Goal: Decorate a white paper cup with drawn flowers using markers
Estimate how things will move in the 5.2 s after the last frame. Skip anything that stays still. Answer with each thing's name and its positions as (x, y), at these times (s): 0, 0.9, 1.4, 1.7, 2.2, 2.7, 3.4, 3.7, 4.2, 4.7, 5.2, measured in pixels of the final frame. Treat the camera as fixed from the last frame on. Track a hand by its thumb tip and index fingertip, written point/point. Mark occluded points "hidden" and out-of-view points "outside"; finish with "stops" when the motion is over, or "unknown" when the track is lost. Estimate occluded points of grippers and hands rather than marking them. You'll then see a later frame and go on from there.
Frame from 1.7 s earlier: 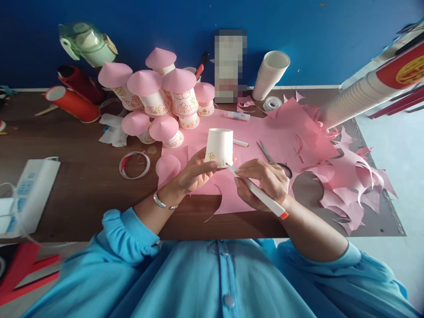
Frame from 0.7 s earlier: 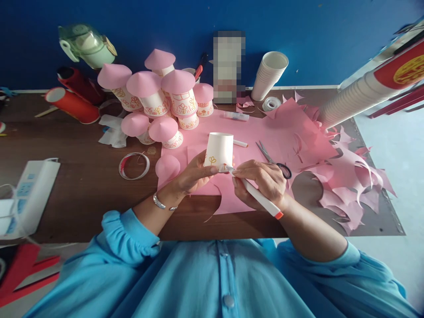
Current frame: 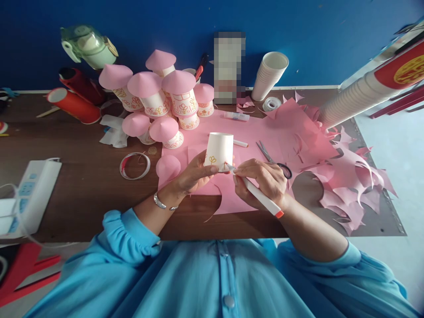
white marker with red end: (258, 194) (257, 195) (259, 193) (259, 193) (259, 194) (260, 192) (258, 195) (260, 193) (258, 195) (261, 197) (261, 171)
left hand: (220, 168)/(228, 157) (223, 168)/(228, 161) (223, 170)/(229, 161) (222, 169)/(228, 160) (221, 169)/(229, 162) (220, 168)/(228, 158) (222, 168)/(229, 160) (221, 167)/(228, 160) (221, 168)/(229, 159) (223, 169)/(229, 159) (212, 157)/(223, 147)
right hand: (238, 171)/(235, 176) (237, 172)/(234, 179) (240, 169)/(237, 174) (239, 169)/(237, 175) (239, 170)/(236, 176) (243, 168)/(240, 174) (239, 170)/(237, 177) (241, 169)/(238, 176) (240, 171)/(237, 178) (240, 172)/(237, 179) (240, 164)/(244, 153)

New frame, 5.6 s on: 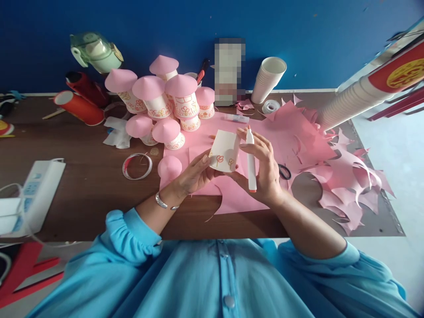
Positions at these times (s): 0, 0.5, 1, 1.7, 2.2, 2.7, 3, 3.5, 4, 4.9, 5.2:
white marker with red end: (251, 162) (236, 162) (270, 186) (254, 180) (259, 185) (257, 187) (255, 187) (253, 184) (255, 187) (259, 186) (256, 189)
left hand: (209, 154)/(226, 152) (230, 172)/(230, 151) (222, 168)/(226, 152) (225, 167)/(228, 149) (226, 168)/(220, 148) (231, 169)/(217, 147) (230, 169)/(217, 148) (231, 169)/(217, 147) (227, 169)/(219, 148) (223, 166)/(228, 153) (226, 169)/(229, 155)
right hand: (226, 170)/(238, 147) (226, 170)/(223, 150) (248, 171)/(248, 163) (236, 168)/(234, 160) (239, 172)/(239, 169) (239, 171)/(237, 173) (238, 173)/(234, 174) (238, 168)/(235, 173) (238, 169)/(237, 174) (239, 172)/(238, 172) (237, 174)/(234, 177)

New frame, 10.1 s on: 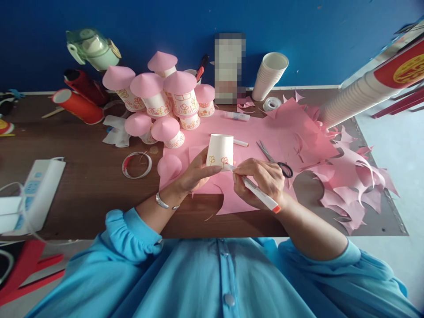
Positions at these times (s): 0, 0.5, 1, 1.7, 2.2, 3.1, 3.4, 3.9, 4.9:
white marker with red end: (255, 190) (254, 190) (263, 177) (244, 170) (247, 169) (266, 193) (262, 197) stops
left hand: (224, 168)/(229, 152) (225, 168)/(228, 151) (215, 160)/(221, 141) (219, 167)/(227, 154) (218, 166)/(227, 149) (220, 169)/(225, 147) (220, 169)/(225, 148) (216, 165)/(224, 145) (221, 170)/(228, 154)
right hand: (239, 170)/(235, 177) (238, 170)/(234, 177) (246, 169)/(246, 157) (228, 168)/(226, 161) (229, 167)/(229, 157) (244, 175)/(243, 176) (242, 178)/(238, 182) stops

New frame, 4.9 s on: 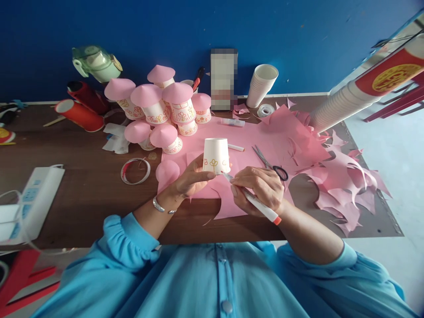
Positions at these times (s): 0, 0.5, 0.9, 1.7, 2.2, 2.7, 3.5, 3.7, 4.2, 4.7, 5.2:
white marker with red end: (254, 201) (253, 200) (250, 199) (248, 200) (248, 202) (247, 201) (249, 202) (247, 201) (247, 201) (256, 199) (251, 185)
left hand: (217, 175)/(225, 159) (218, 175)/(225, 159) (219, 178)/(224, 157) (221, 178)/(224, 157) (219, 180)/(222, 154) (220, 180)/(223, 154) (220, 180)/(223, 154) (221, 180)/(223, 154) (223, 181)/(225, 153) (217, 174)/(222, 152) (214, 171)/(223, 155)
right hand: (236, 182)/(231, 186) (236, 181)/(232, 185) (233, 181)/(230, 184) (232, 181)/(229, 186) (231, 183)/(228, 187) (230, 184)/(227, 188) (232, 184)/(228, 189) (231, 183)/(227, 188) (230, 181)/(226, 187) (236, 183)/(233, 183) (233, 174)/(232, 170)

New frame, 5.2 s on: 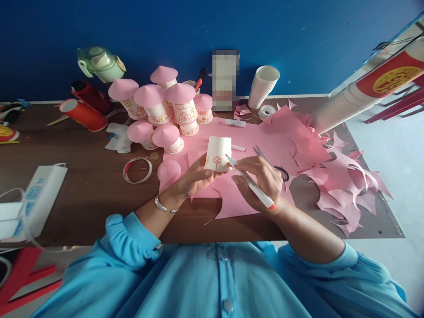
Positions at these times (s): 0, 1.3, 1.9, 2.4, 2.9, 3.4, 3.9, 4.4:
white marker with red end: (252, 185) (254, 194) (251, 197) (255, 200) (255, 182) (256, 189) (253, 194) (254, 190)
right hand: (235, 173)/(234, 170) (237, 176)/(233, 180) (233, 179)/(229, 183) (235, 183)/(232, 185) (239, 170)/(236, 167) (238, 176)/(235, 174) (236, 177)/(232, 182) (238, 173)/(235, 179)

